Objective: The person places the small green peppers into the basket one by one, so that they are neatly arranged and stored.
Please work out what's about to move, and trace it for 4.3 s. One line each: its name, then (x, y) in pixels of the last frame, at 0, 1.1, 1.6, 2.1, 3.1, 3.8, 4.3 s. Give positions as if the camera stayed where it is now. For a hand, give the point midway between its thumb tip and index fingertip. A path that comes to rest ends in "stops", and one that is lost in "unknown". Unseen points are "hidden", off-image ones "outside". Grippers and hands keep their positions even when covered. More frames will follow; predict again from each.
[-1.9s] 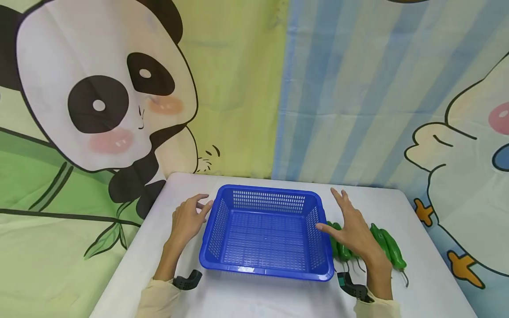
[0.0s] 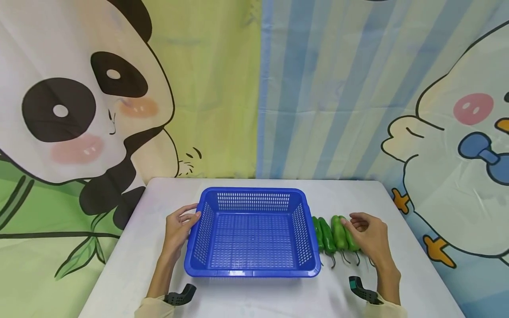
right hand: (345, 220) (372, 226) (379, 228) (382, 232) (381, 237) stops

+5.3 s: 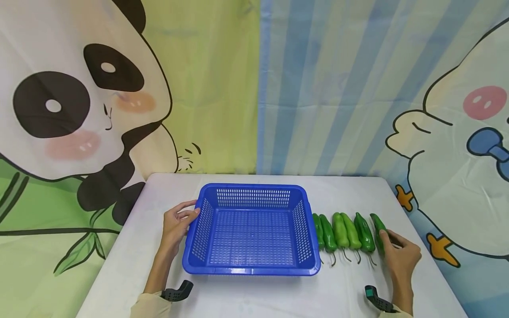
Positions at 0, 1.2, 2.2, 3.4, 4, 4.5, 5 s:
slender green pepper: (380, 232) (381, 233) (374, 229) (359, 222) (353, 220) (346, 218) (341, 216)
right hand: (385, 232) (389, 232) (382, 228) (366, 221) (360, 219) (354, 217) (349, 217)

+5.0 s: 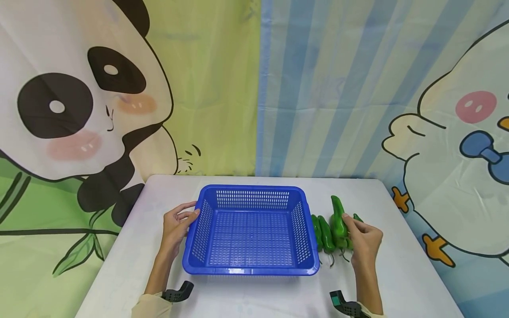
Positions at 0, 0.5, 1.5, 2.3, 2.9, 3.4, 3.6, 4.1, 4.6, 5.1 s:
slender green pepper: (339, 216) (334, 215) (321, 214) (303, 213) (287, 216) (273, 218) (269, 218) (258, 221) (249, 221) (238, 221)
right hand: (347, 217) (342, 215) (327, 213) (307, 212) (290, 215) (276, 216) (272, 217) (261, 218) (251, 220) (240, 220)

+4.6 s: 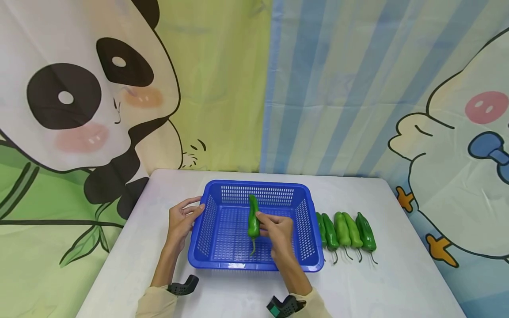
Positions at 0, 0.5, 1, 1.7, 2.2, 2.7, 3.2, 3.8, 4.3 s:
slender green pepper: (254, 216) (243, 216) (231, 219) (224, 218) (221, 223) stops
right hand: (255, 215) (245, 215) (233, 216) (225, 215) (220, 220) (218, 221) (222, 217) (231, 212) (238, 210)

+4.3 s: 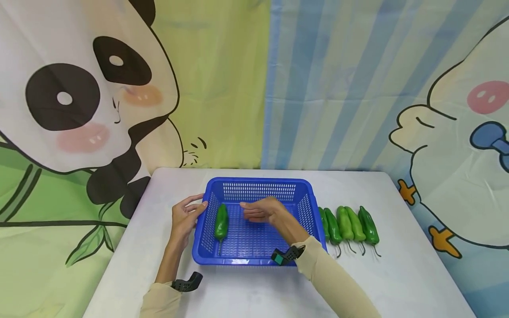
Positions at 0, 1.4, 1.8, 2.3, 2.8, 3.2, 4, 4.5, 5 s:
right hand: (240, 207) (262, 203) (268, 201) (275, 199) (284, 198) (294, 195) (319, 194) (341, 195) (356, 200)

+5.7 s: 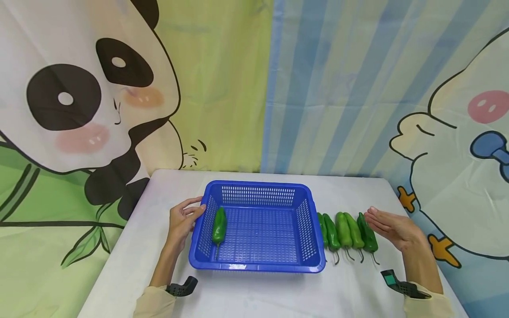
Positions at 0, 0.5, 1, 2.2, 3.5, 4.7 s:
right hand: (370, 211) (378, 217) (381, 223) (370, 231) (368, 232) (377, 230)

